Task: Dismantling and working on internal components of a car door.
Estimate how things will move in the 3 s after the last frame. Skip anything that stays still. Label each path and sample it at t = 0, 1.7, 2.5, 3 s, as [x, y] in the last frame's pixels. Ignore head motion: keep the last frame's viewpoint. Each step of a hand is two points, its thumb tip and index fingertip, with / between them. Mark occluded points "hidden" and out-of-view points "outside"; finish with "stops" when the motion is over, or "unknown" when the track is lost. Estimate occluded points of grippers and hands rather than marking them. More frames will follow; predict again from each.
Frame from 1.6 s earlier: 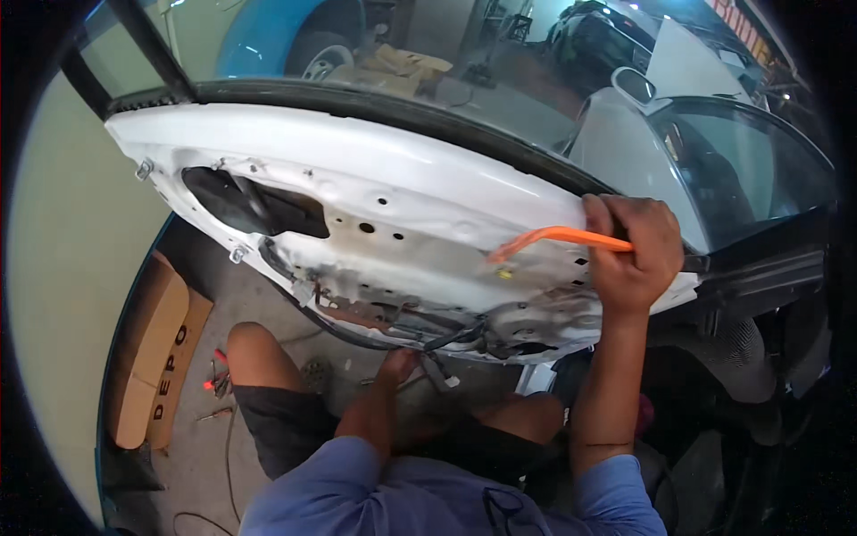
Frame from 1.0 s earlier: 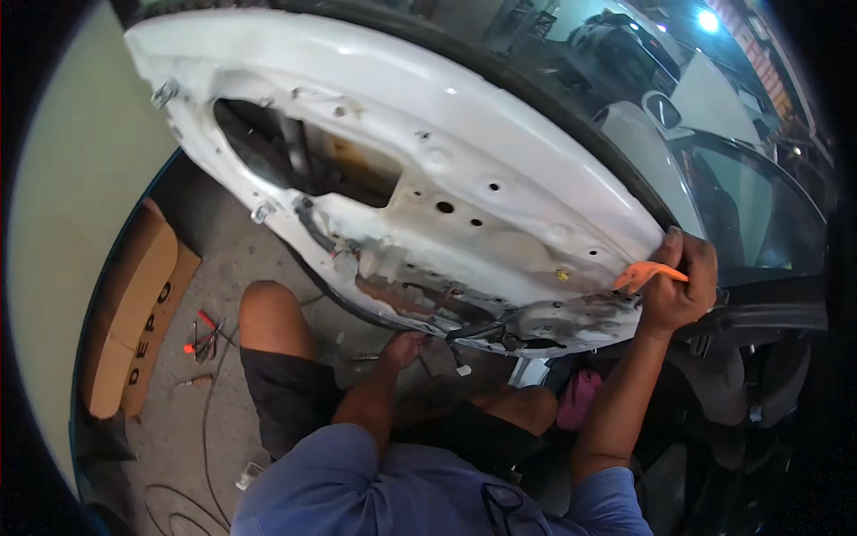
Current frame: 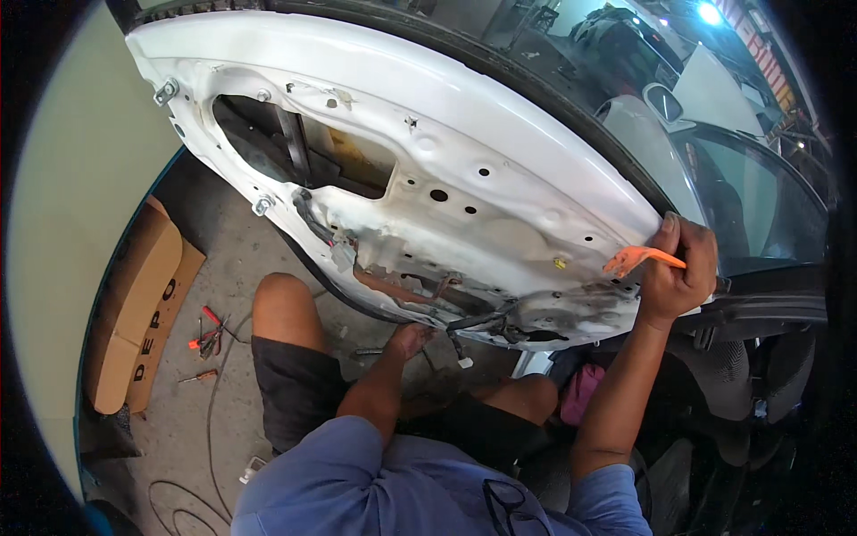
orange plastic pry tool: [643, 255] [648, 290] stops

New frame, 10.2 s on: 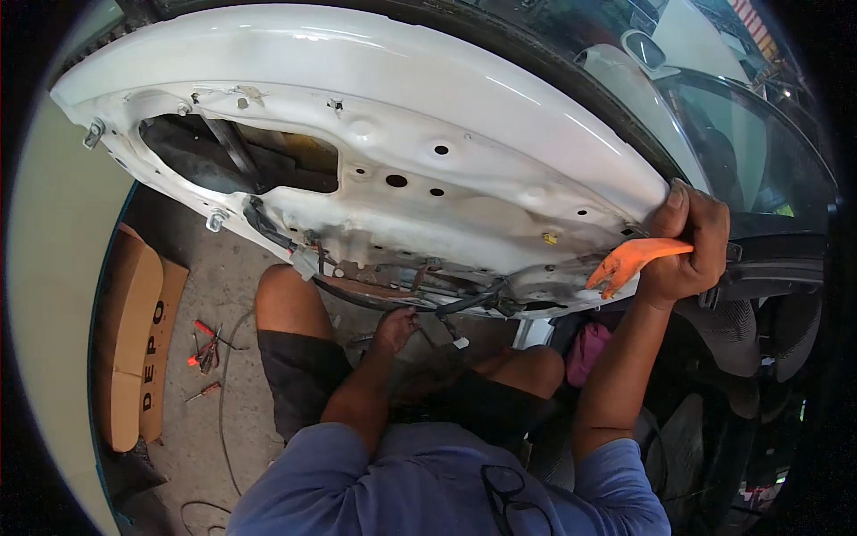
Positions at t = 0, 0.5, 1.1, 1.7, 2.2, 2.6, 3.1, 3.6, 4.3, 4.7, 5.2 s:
orange plastic pry tool: [639, 255] [638, 251] [638, 249] [635, 252] [637, 250] [715, 381] [417, 365] [272, 324] [290, 339] stops
black wiring harness with white connector: [437, 311] [436, 311] [436, 311] [429, 313] [434, 310] [426, 309] [427, 304] [434, 305] [421, 313] [403, 308] [379, 306]
left hand: [406, 314]/[411, 310] [410, 313]/[415, 310] [413, 313]/[418, 309] [416, 311]/[423, 308] [411, 307]/[418, 303] [406, 311]/[413, 308] [407, 308]/[416, 303] [392, 308]/[398, 302] [400, 308]/[406, 305] [376, 307]/[380, 305] [367, 305]/[369, 304]
right hand: [667, 187]/[673, 184] [667, 186]/[673, 183] [668, 185]/[674, 185] [666, 186]/[671, 184] [665, 186]/[673, 184] [692, 281]/[688, 264] [441, 393]/[431, 366] [307, 348]/[286, 327] [413, 356]/[404, 351] [412, 310]/[408, 303] [401, 316]/[404, 306]

